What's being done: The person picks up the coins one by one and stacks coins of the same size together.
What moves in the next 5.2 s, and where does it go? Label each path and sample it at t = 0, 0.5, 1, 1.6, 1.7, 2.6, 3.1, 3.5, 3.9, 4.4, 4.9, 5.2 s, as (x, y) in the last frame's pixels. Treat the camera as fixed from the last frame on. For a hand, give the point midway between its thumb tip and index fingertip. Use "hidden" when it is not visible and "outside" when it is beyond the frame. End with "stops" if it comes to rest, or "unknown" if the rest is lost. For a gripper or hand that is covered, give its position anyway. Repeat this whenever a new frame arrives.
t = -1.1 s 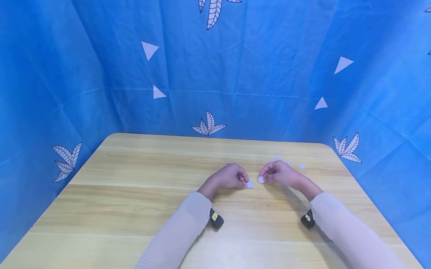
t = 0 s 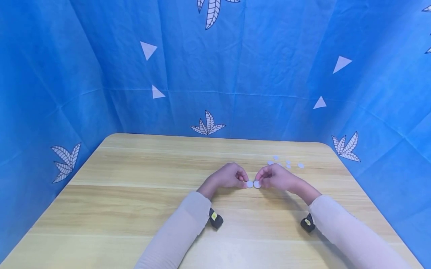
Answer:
right hand: (257, 183) (253, 183) (251, 182) (250, 183) (250, 183) (251, 182) (250, 181) (250, 181) (256, 177) (275, 167) (286, 165) (289, 165)

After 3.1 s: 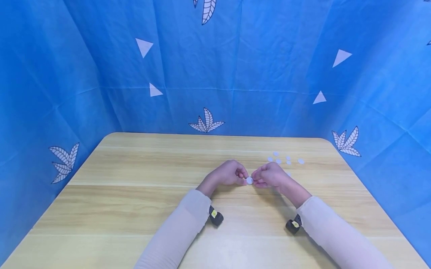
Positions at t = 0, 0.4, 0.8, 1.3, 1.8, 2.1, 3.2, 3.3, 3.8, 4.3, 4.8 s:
right hand: (250, 178) (250, 178) (256, 174) (274, 164) (286, 162) (289, 162) (286, 149) (285, 148) (287, 151) (298, 157) (299, 162)

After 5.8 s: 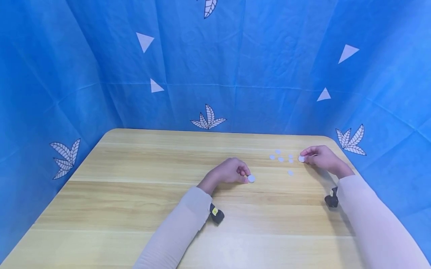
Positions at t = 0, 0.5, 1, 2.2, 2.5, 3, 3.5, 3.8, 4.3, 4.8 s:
large silver coin: (302, 158) (298, 160) (289, 163) (265, 176) (263, 176) (258, 176) (253, 177) stops
right hand: (301, 158) (298, 160) (289, 162) (264, 175) (262, 175) (257, 175) (253, 177) stops

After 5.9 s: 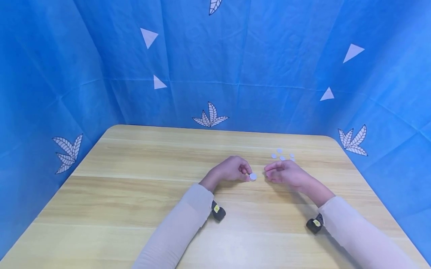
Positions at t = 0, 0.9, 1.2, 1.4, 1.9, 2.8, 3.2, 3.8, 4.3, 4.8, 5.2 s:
small silver coin: (293, 159) hidden hidden hidden hidden (293, 160) (298, 164) (302, 173) (301, 180) (291, 184) (283, 183)
right hand: (264, 174) (276, 157) (279, 152) (281, 152) (286, 154) (291, 160) (295, 163) (301, 171) (299, 179) (289, 184) (280, 184)

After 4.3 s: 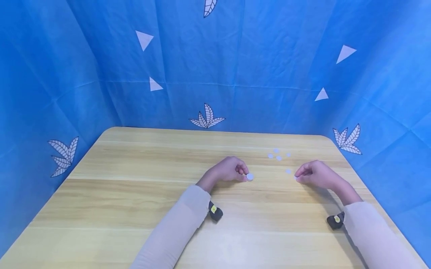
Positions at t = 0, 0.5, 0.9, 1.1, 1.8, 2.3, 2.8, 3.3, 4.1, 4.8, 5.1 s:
small silver coin: (297, 179) (287, 183) (279, 183) (276, 183) (268, 181) (268, 181) (267, 180) stops
left hand: (244, 179) (244, 179) (244, 179) (244, 179) (245, 179) (245, 179) (245, 179) (248, 177) (261, 180) stops
right hand: (295, 179) (285, 184) (277, 184) (273, 183) (266, 182) (266, 182) (265, 181) (264, 181) (265, 180) (269, 180) (275, 176)

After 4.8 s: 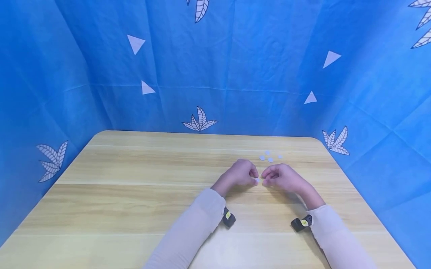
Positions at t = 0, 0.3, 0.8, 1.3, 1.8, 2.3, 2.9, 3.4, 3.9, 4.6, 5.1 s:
small silver coin: hidden hidden (280, 173) (280, 173) (279, 173) (277, 173) (270, 175) (262, 178) (259, 180) stops
right hand: (261, 181) (267, 177) (283, 168) (279, 173) (278, 175) (276, 173) (269, 175) (261, 178) stops

